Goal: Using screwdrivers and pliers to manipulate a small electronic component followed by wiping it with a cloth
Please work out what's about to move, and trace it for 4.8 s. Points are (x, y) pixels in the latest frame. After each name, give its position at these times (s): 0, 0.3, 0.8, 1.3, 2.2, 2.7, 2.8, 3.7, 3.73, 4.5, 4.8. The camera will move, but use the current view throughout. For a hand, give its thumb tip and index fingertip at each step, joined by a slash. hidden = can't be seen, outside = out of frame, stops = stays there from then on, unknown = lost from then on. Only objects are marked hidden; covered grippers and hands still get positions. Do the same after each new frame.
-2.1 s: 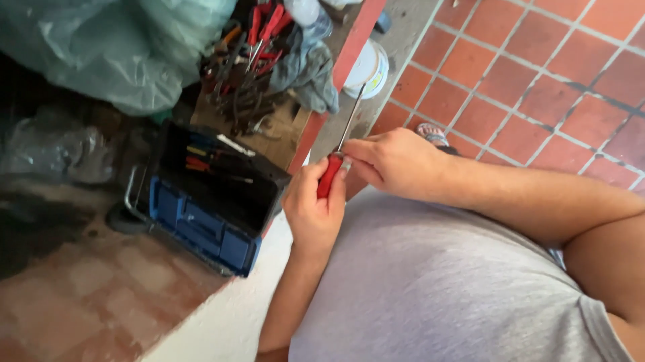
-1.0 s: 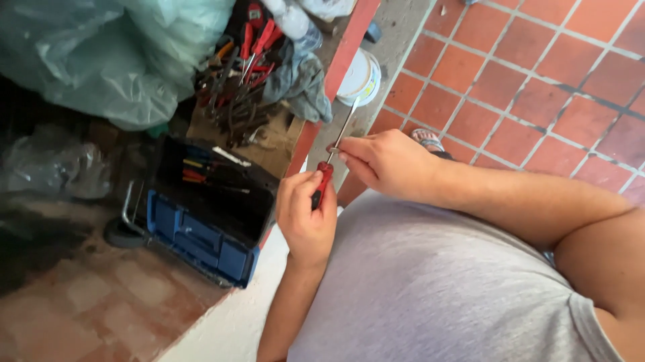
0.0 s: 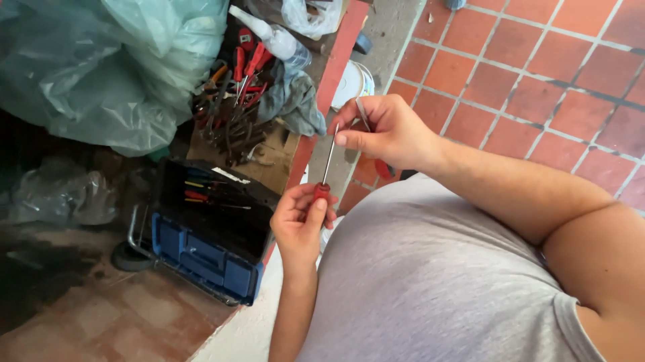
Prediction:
red-handled screwdriver: (322, 186) (318, 185) (324, 189) (327, 192) (304, 224) (291, 244) (289, 246) (288, 246) (288, 247) (332, 181) (324, 238)
red-handled screwdriver: (380, 161) (381, 167) (381, 169) (381, 172) (342, 180) (344, 185) (344, 184) (340, 180) (340, 180) (342, 164) (337, 178)
left hand: (324, 199)/(318, 188) (325, 198)/(308, 188) (316, 198)/(324, 190) (322, 200)/(322, 183) (333, 180)/(342, 168) (343, 188)/(347, 182) (342, 187)/(346, 186) (346, 187)/(345, 189) (345, 186)/(344, 188) (341, 182)/(354, 181) (337, 178)/(354, 168)
right hand: (338, 139)/(337, 130) (343, 137)/(336, 141) (341, 145)/(336, 140) (338, 157)/(338, 145) (347, 180)/(358, 188) (347, 186)/(365, 197) (347, 185)/(360, 197) (345, 184)/(358, 196) (347, 182)/(360, 195) (345, 167)/(347, 182) (349, 178)/(350, 188)

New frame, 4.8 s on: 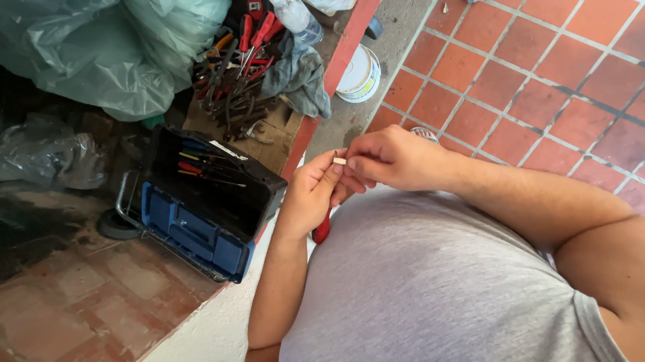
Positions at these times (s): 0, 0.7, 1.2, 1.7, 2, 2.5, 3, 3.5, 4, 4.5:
red-handled screwdriver: (324, 221) (324, 221) (323, 221) (328, 166) (329, 159) (330, 162) (323, 152) (292, 149) (284, 144) (280, 143)
red-handled screwdriver: (342, 161) (342, 163) (344, 161) (374, 151) (380, 161) (371, 177) (367, 166) (369, 164) (376, 140) (368, 166)
left hand: (342, 161)/(360, 152) (343, 166)/(361, 148) (347, 165)/(360, 147) (297, 116)/(312, 125) (293, 113)/(309, 112) (277, 123)/(294, 106) (335, 175)/(324, 142) (306, 175)/(307, 149) (299, 167)/(298, 147) (295, 171)/(294, 142)
right hand: (355, 162)/(354, 172) (354, 165)/(355, 172) (356, 162)/(356, 169) (344, 111)/(342, 123) (343, 129)/(343, 124) (333, 165)/(328, 158) (334, 117)/(331, 136) (353, 138)/(345, 126) (368, 106)/(354, 98) (350, 139)/(346, 124)

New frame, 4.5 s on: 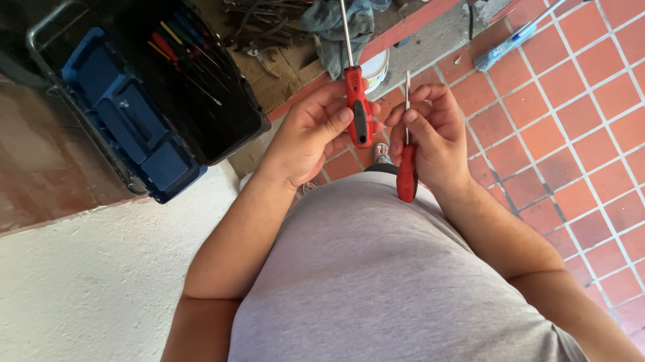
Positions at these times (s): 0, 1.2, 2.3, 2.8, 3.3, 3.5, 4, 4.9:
red-handled screwdriver: (353, 74) (350, 71) (351, 111) (350, 117) (358, 123) (365, 127) stops
red-handled screwdriver: (408, 148) (398, 154) (377, 111) (376, 121) (469, 120) (472, 124) (463, 145) (456, 150)
left hand: (354, 112)/(363, 83) (352, 107)/(351, 77) (361, 134)/(350, 101) (352, 128)/(355, 107) (352, 125)/(367, 113) (361, 129)/(372, 115) (363, 137)/(375, 119) (368, 138)/(372, 114)
right hand: (408, 114)/(414, 97) (395, 129)/(389, 115) (380, 113)/(378, 115) (374, 123)/(380, 131) (372, 133)/(371, 129) (379, 137)/(383, 139) (376, 144)/(374, 143) (376, 139)/(369, 130)

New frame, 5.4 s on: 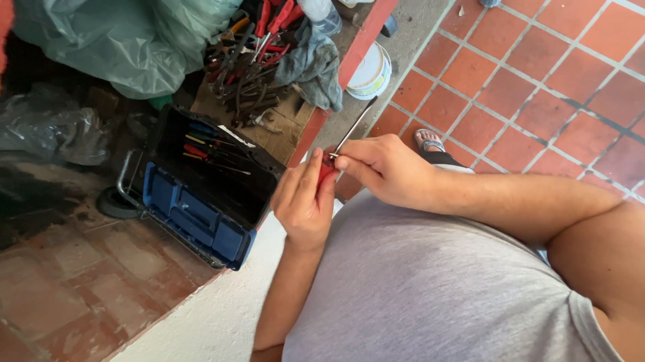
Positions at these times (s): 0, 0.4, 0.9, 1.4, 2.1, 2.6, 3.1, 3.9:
red-handled screwdriver: (330, 161) (324, 170) (342, 176) (336, 172) (335, 177) (335, 165) stops
red-handled screwdriver: (336, 156) (337, 157) (412, 111) hidden hidden hidden (429, 134) (426, 129)
left hand: (336, 168)/(321, 147) (328, 178)/(320, 168) (340, 180)/(344, 177) (329, 179)/(337, 170) (344, 186)/(333, 170) (327, 175)/(338, 155) stops
right hand: (341, 160)/(335, 165) (336, 162)/(355, 165) (348, 200)/(359, 164) (335, 198)/(359, 171) (338, 179)/(365, 181) (335, 181)/(370, 171) (339, 178)/(373, 168) (338, 176)/(362, 159)

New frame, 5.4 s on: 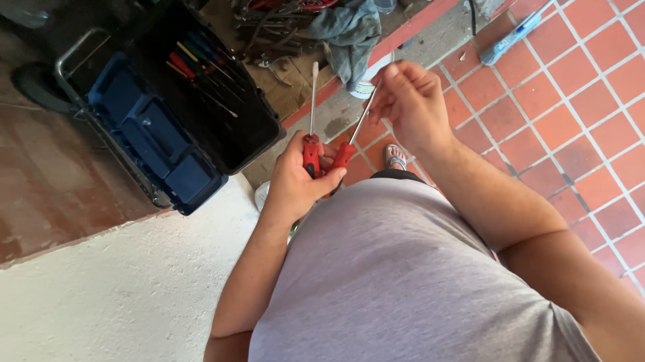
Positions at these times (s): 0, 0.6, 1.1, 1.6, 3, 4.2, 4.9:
red-handled screwdriver: (310, 141) (307, 141) (308, 152) (307, 158) (194, 66) (210, 68) (210, 68)
red-handled screwdriver: (348, 148) (346, 153) (334, 146) (304, 150) (209, 54) stops
grey-blue cloth: (349, 33) (349, 33) (349, 33) (349, 33) (349, 33) (340, 51) (329, 91)
left hand: (345, 170)/(317, 161) (342, 174)/(317, 159) (324, 170)/(338, 151) (311, 164)/(308, 149) (233, 77)/(211, 51) (342, 67)/(329, 51) (300, 79)/(338, 70)
right hand: (386, 70)/(378, 86) (398, 72)/(354, 94) (337, 119)/(343, 123) (315, 117)/(313, 126) (337, 143)/(330, 135) (350, 55)/(352, 50) (344, 124)/(335, 118)

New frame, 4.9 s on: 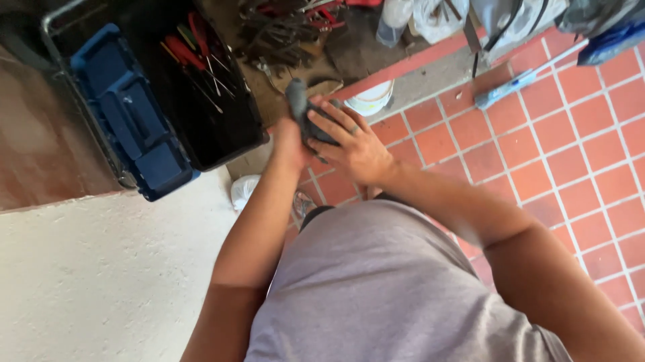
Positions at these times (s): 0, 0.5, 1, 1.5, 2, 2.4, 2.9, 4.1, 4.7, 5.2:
grey-blue cloth: (310, 116) (321, 118) (340, 160) (337, 143) (330, 143) (320, 142) (330, 119) (321, 131) (341, 136) (343, 127)
left hand: (286, 96)/(324, 96) (312, 105)/(329, 124) (301, 140)/(352, 128) (343, 135)/(327, 103) (315, 117)/(310, 97) (315, 96)/(313, 96) (360, 112)/(326, 95) (352, 147)/(344, 129) (348, 102)/(342, 92) (311, 92)/(318, 90)
right hand: (317, 152)/(310, 144) (314, 149)/(322, 141) (328, 126)/(327, 128) (320, 108)/(326, 105) (346, 99)/(327, 82) (328, 129)/(319, 108) (340, 149)/(317, 113) (341, 187)/(324, 139) (341, 140)/(337, 103) (467, 91)/(401, 79)

